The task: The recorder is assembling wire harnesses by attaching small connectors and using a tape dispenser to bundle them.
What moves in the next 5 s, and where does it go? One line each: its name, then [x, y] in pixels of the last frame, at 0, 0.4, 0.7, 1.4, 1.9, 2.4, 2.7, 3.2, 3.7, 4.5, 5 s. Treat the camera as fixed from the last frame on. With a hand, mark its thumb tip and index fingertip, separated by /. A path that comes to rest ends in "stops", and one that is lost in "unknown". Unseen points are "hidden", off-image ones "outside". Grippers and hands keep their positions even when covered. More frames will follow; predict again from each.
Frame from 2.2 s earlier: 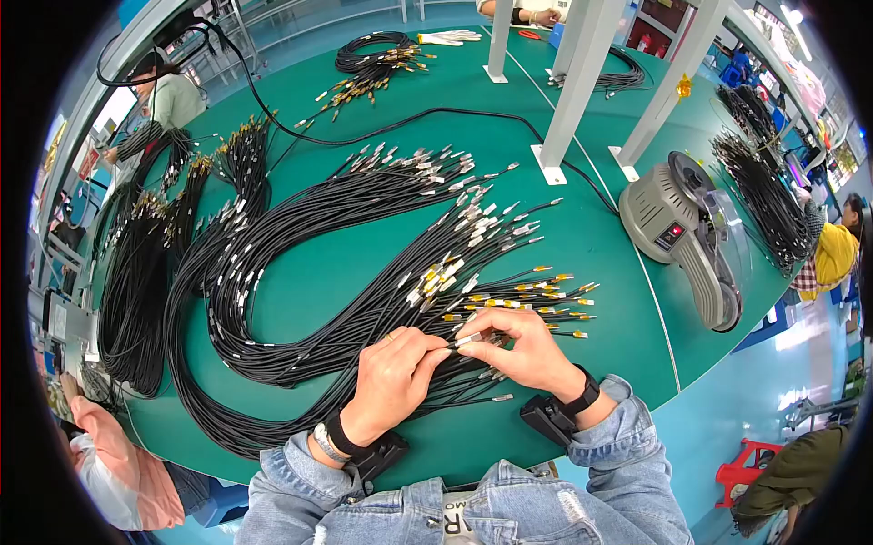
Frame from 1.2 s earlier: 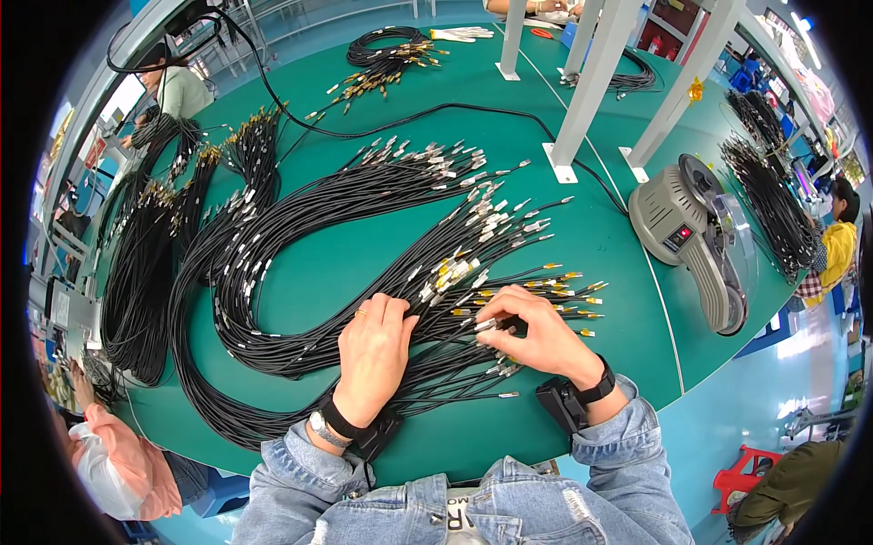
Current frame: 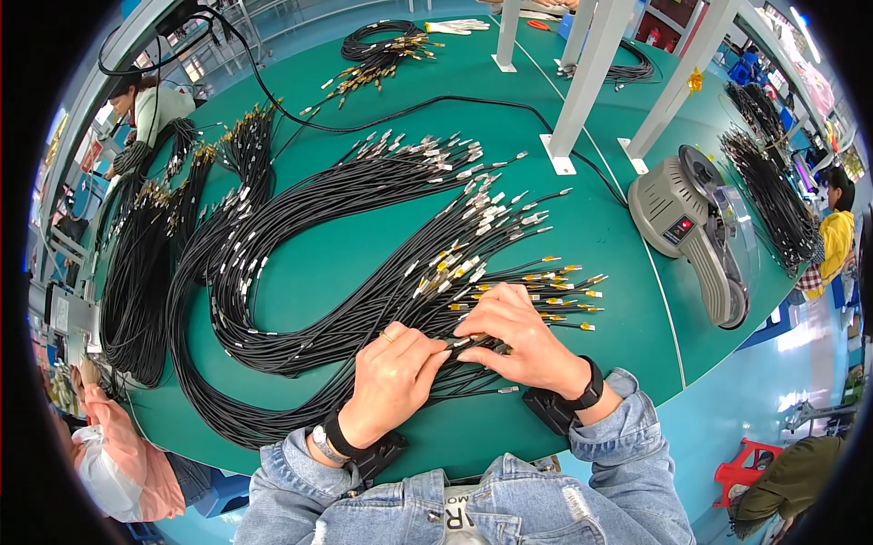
black cable with metal connector: [457, 345] [461, 345] [465, 344] [467, 350] [461, 351] [462, 344] [466, 341] [469, 341] [470, 340] stops
left hand: [441, 352]/[438, 350] [445, 357]/[440, 353] [441, 357]/[439, 353] [456, 363]/[450, 359] [453, 359]/[447, 354] [455, 355]/[452, 340] [459, 350]/[455, 336] [462, 351]/[456, 340] [466, 349]/[458, 340] [467, 348]/[464, 335] [469, 346]/[468, 330]
right hand: [464, 353]/[463, 338] [470, 356]/[469, 342] [472, 355]/[473, 341] [472, 360]/[475, 347] [474, 353]/[474, 344] [478, 340]/[479, 349] [478, 337]/[479, 350] [478, 334]/[482, 349] [479, 335]/[485, 355] [482, 332]/[481, 342] [482, 333]/[484, 346]

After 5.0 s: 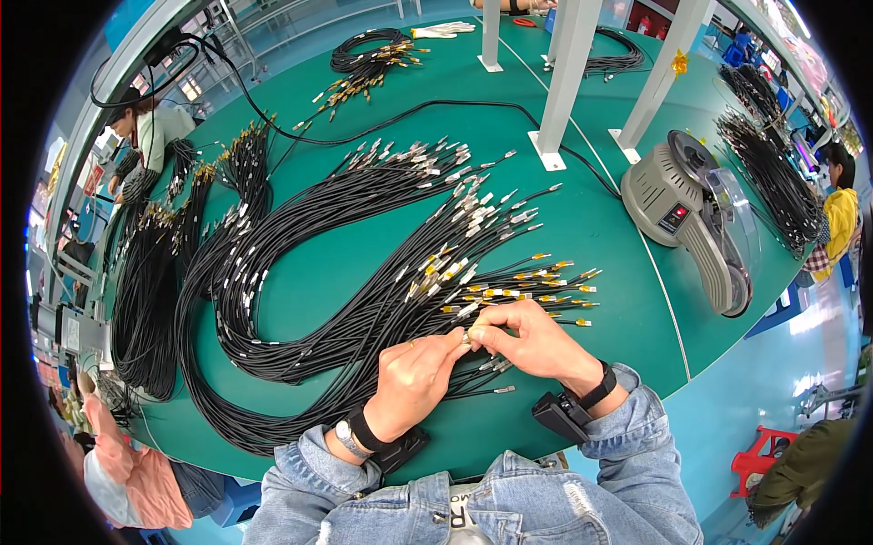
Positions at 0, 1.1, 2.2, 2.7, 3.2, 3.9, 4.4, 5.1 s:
left hand: [462, 347]/[459, 332] [452, 350]/[448, 342] [457, 363]/[453, 363] [427, 334]/[422, 320] [415, 324]/[412, 314] [455, 336]/[452, 324] [466, 332]/[463, 320] [468, 334]/[462, 324]
right hand: [473, 334]/[477, 347] [464, 348]/[460, 334] [464, 356]/[462, 348] [480, 340]/[482, 333] [474, 312]/[474, 303] [483, 315]/[474, 305] [487, 306]/[482, 311] [486, 308]/[488, 321]

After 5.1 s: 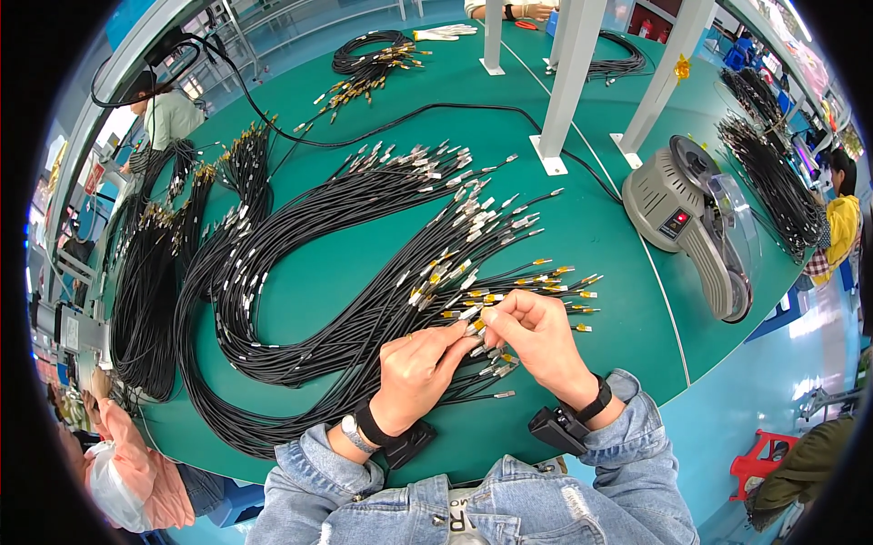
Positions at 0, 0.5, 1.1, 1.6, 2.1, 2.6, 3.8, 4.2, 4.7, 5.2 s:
left hand: [468, 339]/[461, 330] [469, 337]/[460, 332] [473, 336]/[464, 327] [475, 333]/[466, 321] [475, 332]/[471, 323] [475, 329]/[471, 321] [415, 321]/[410, 312] [423, 342]/[421, 339] [447, 353]/[440, 343] [454, 355]/[445, 345]
right hand: [486, 314]/[487, 326] [482, 318]/[486, 330] [481, 320]/[485, 330] [486, 313]/[485, 319] [485, 314]/[488, 326] [484, 315]/[491, 326] [503, 290]/[502, 296] [482, 310]/[475, 295] [471, 331]/[465, 332] [473, 332]/[469, 335]

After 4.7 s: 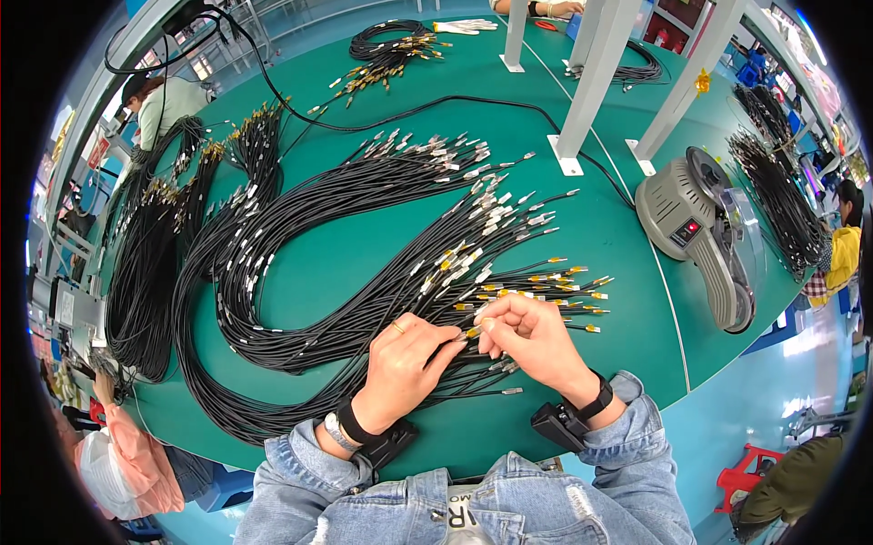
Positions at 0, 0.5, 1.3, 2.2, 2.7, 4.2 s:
left hand: [459, 347]/[452, 336] [465, 348]/[458, 338] [468, 348]/[460, 339] [472, 341]/[466, 336] [475, 339]/[468, 333] [476, 336]/[471, 325]

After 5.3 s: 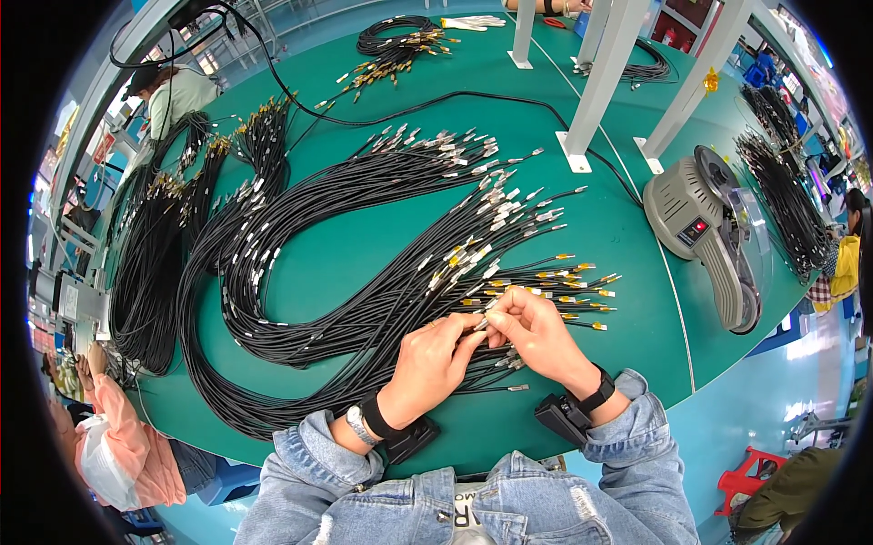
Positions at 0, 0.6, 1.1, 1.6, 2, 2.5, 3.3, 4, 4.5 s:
left hand: [476, 332]/[474, 321] [472, 329]/[477, 325] [477, 329]/[478, 329] [477, 329]/[476, 333] [479, 331]/[474, 326] [433, 307]/[428, 299] [473, 327]/[469, 316] [479, 327]/[479, 315] [487, 331]/[480, 319]
right hand: [489, 316]/[490, 321] [492, 310]/[487, 316] [488, 315]/[485, 317] [489, 314]/[488, 319] [490, 314]/[492, 317] [499, 304]/[501, 301] [506, 304]/[493, 297] [504, 308]/[493, 302] [503, 314]/[494, 306]

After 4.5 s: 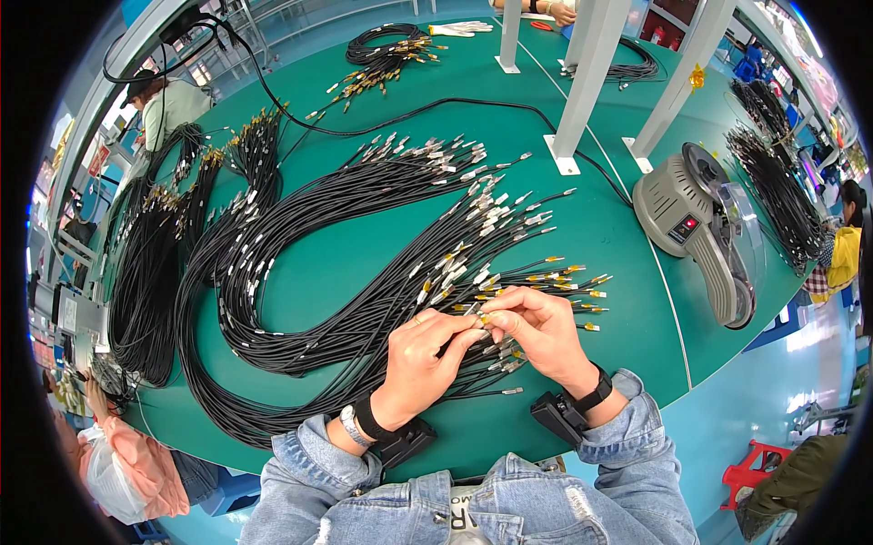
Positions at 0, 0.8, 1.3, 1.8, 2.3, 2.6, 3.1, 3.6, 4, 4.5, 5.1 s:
black cable with metal connector: [480, 323] [483, 322] [488, 315] [487, 317] [483, 316] [484, 317] [483, 321] [482, 322] [480, 313] [469, 309] [428, 307]
left hand: [479, 335]/[472, 324] [480, 331]/[478, 320] [482, 329]/[480, 315] [482, 328]/[481, 314] [486, 328]/[480, 315] [486, 332]/[480, 320] [484, 329]/[478, 323] [482, 328]/[477, 326] [476, 325]/[475, 320] [455, 324]/[461, 324] [431, 318]/[436, 325]
right hand: [494, 318]/[485, 311] [494, 318]/[484, 310] [495, 306]/[497, 316] [491, 309]/[492, 319] [488, 311]/[489, 322] [490, 310]/[489, 321] [491, 310]/[490, 330] [490, 312]/[487, 332] [499, 298]/[488, 305] [482, 303]/[475, 298] [431, 305]/[423, 302]

